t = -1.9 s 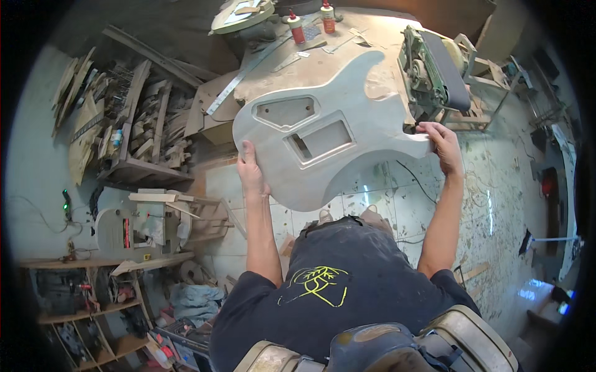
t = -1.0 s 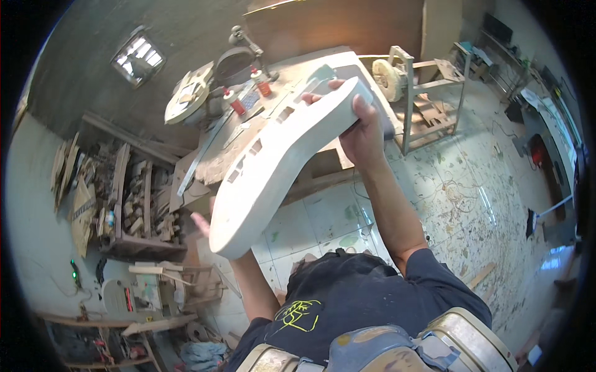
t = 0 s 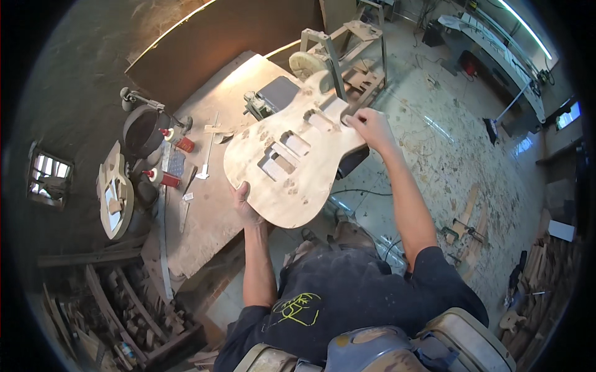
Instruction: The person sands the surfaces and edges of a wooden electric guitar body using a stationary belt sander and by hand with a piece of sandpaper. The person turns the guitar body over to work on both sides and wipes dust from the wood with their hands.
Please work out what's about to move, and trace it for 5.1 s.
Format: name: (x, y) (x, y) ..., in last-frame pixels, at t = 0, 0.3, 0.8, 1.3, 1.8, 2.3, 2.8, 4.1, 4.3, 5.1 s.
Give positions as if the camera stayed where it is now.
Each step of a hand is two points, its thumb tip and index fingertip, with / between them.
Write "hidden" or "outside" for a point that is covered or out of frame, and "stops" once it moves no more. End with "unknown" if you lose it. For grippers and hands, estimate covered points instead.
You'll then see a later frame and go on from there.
unfinished pale wooden electric guitar body: (292, 152) (268, 156) (279, 153) (270, 155) (271, 162) (269, 164) (268, 164) (292, 133) (284, 139) (282, 144)
left hand: (243, 184)/(243, 164) (229, 195)/(233, 179) (232, 186)/(232, 173) (226, 189)/(219, 176) (231, 203)/(220, 191) (231, 208)/(220, 196) (230, 208)/(219, 195) (247, 158)/(235, 148) (239, 165)/(228, 155) (240, 173)/(230, 164)
right hand: (351, 118)/(355, 120) (333, 121)/(333, 120) (346, 123)/(346, 122) (339, 133)/(338, 129) (336, 131)/(334, 129) (335, 131)/(333, 129) (336, 133)/(334, 131) (358, 120)/(357, 116) (352, 122)/(351, 119) (349, 120)/(348, 117)

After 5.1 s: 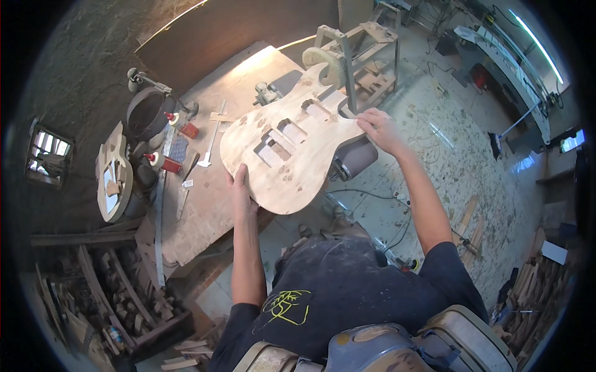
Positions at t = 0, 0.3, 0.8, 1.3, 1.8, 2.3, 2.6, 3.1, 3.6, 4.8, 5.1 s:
unfinished pale wooden electric guitar body: (290, 139) (315, 117) (253, 59) (163, 205) (208, 242) (216, 246) (229, 229) (237, 220) (233, 224) stops
left hand: (245, 166)/(235, 156) (271, 137)/(260, 126) (202, 130)/(217, 110) (189, 268)/(216, 237) (203, 292)/(208, 273) (183, 273)/(191, 262) (184, 235)/(192, 227) (191, 209)/(196, 205) (222, 278)/(226, 281) (339, 232)/(335, 235) (371, 205)/(369, 208)
right hand: (361, 123)/(359, 120) (384, 109)/(382, 106) (361, 18)/outside (69, 126)/(71, 110) (167, 154)/(175, 150) (235, 168)/(244, 172) (279, 185)/(282, 185) (299, 206)/(297, 209) (328, 242)/(331, 240) (428, 306)/(425, 313) (433, 302)/(431, 306)

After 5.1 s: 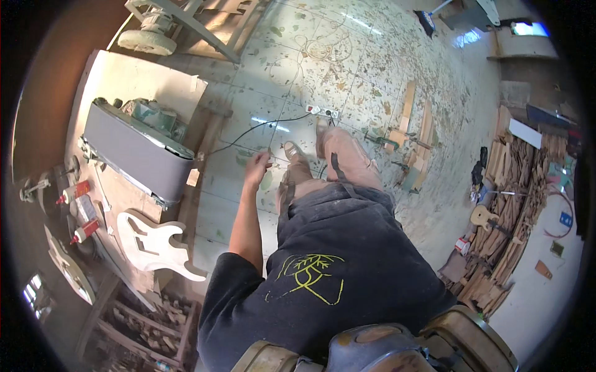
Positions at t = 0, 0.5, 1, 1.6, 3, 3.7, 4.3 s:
unfinished pale wooden electric guitar body: (155, 245) (155, 245) (155, 245) (155, 245) (142, 297) (113, 225) (114, 185)
left hand: (266, 157)/(268, 157) (258, 210)/(263, 213) (245, 185)/(246, 180) (223, 267)/(220, 264) (209, 271)/(212, 266) (136, 211)/(119, 198) (152, 185)/(138, 175)
right hand: (387, 224)/(387, 227) (398, 149)/(397, 148) (271, 155)/(261, 157) (231, 270)/(220, 265) (187, 247)/(171, 232) (199, 164)/(193, 139) (194, 147)/(191, 122)

